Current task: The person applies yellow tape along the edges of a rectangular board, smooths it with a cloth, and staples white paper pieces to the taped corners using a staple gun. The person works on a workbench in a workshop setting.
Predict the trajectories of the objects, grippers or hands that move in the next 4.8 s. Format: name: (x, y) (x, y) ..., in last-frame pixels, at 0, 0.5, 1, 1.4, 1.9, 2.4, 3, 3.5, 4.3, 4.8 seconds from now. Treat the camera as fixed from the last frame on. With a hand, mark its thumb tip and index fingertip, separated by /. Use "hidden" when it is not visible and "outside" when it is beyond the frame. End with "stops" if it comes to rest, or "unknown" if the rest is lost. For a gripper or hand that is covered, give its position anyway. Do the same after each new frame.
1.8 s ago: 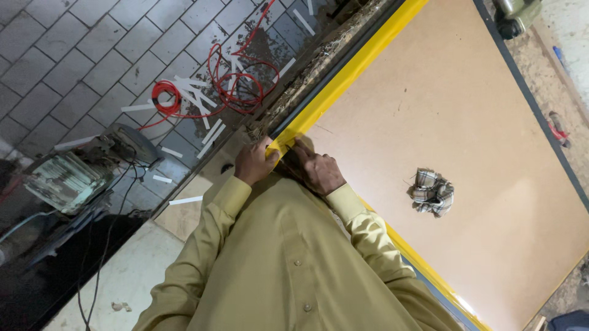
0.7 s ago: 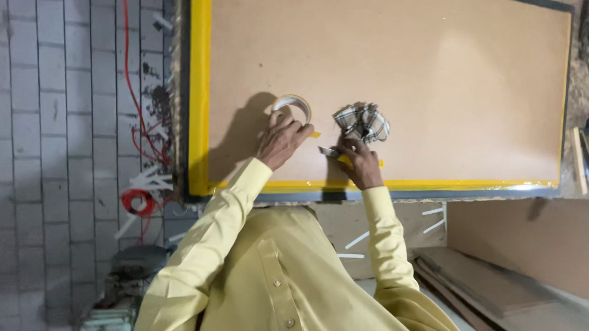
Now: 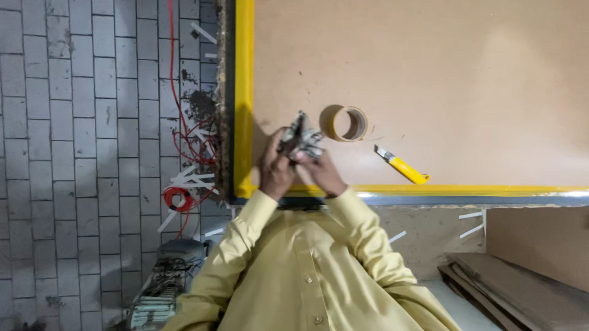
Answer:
plaid cloth rag: (301, 140) (252, 119) (249, 6) (247, 84) (246, 164) (233, 123) (235, 210) (247, 191) (239, 38) outside
left hand: (299, 151)/(293, 133) (261, 123)/(250, 119) (257, 1)/outside unknown
right hand: (302, 155)/(300, 148) (265, 166)/(277, 130) (260, 180)/(271, 142) (257, 189)/(266, 151) (263, 176)/(273, 138) (266, 167)/(277, 130) (265, 166)/(274, 131) (265, 168)/(270, 137) (262, 191)/(266, 151) (259, 212)/(263, 172)

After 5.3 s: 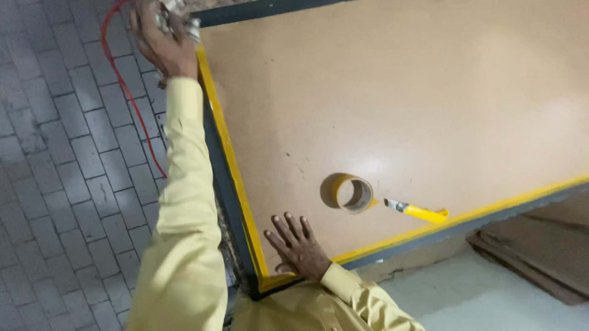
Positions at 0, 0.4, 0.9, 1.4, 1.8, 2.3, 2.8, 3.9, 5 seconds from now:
yellow tape roll: (352, 193) (352, 193) (345, 176) (389, 271) (413, 282) (522, 157) (472, 34) outside outside
plaid cloth rag: (179, 18) (390, 143) (411, 129) stops
left hand: outside (398, 153)/(395, 127) (349, 193)/(355, 180) (386, 250)/(382, 243) (407, 291)/(402, 247) (509, 175)/(491, 159) (483, 47)/(466, 28) outside outside
right hand: (275, 272)/(268, 231) (275, 262)/(270, 234) (347, 252)/(349, 242) (379, 263)/(395, 248) (410, 264)/(416, 262) (511, 155)/(515, 150) outside outside (453, 11)/outside

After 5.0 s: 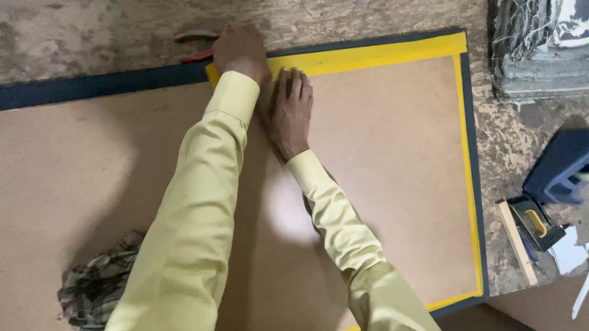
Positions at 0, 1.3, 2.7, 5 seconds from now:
yellow tape roll: (214, 74) (44, 91) outside hidden
left hand: (261, 70)/(249, 43) (85, 64)/(78, 57) outside unknown
right hand: (260, 101)/(288, 71) (128, 129)/(153, 76) (9, 152)/(23, 109) outside

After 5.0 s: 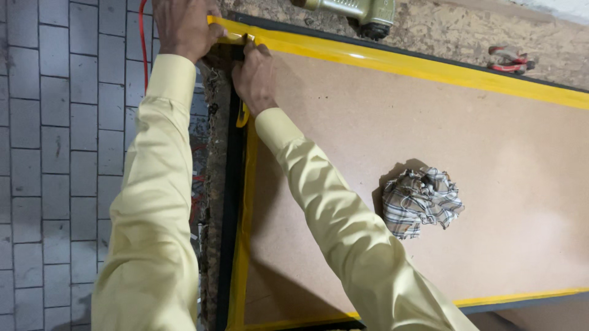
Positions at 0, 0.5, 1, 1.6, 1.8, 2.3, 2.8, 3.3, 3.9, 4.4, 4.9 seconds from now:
yellow tape roll: hidden (243, 187) (294, 239) (332, 223) (444, 267) outside outside stops
yellow utility knife: (245, 83) (339, 229) (386, 189) (428, 287) (470, 327) (586, 262) outside outside outside stops
plaid cloth rag: (420, 200) (420, 200) (403, 189) (431, 263) (465, 299) (585, 242) outside outside outside (539, 221) (550, 107)
right hand: (232, 49)/(243, 16) (312, 225)/(318, 202) (371, 183)/(388, 165) (415, 265)/(420, 246) (463, 300)/(469, 285) outside outside outside outside (528, 216)/(527, 203) (525, 118)/(533, 103)

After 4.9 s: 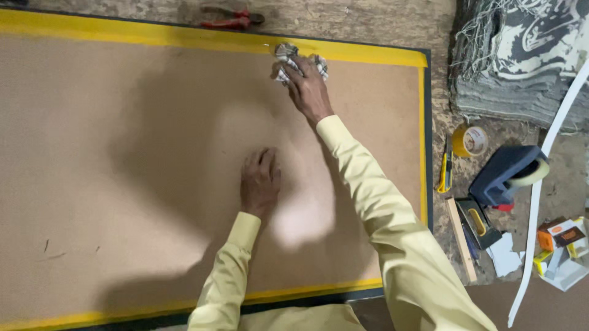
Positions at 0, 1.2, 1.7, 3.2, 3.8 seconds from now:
plaid cloth rag: (298, 64) (431, 67) (417, 68) (252, 43) (191, 38)
left hand: (278, 167)/(273, 149) (269, 171)/(265, 161) (267, 171)/(264, 160) (239, 200)/(234, 183) (91, 207)/(89, 190)
right hand: (288, 83)/(284, 63) (434, 61)/(436, 55) (420, 71)/(420, 64) (244, 42)/(240, 32) (171, 44)/(165, 30)

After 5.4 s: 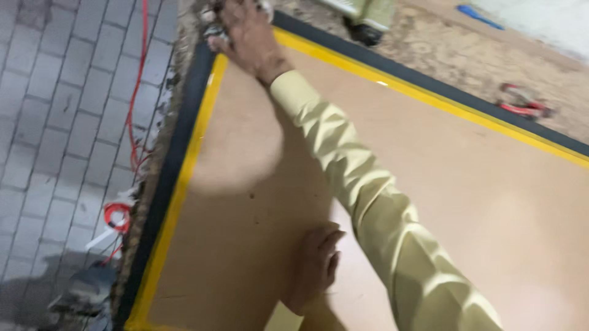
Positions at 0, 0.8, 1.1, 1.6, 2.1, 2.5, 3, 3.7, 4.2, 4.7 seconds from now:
left hand: (337, 252)/(342, 232) (330, 266)/(314, 239) (404, 318)/(409, 290) (448, 324)/(461, 303) outside outside outside outside outside outside

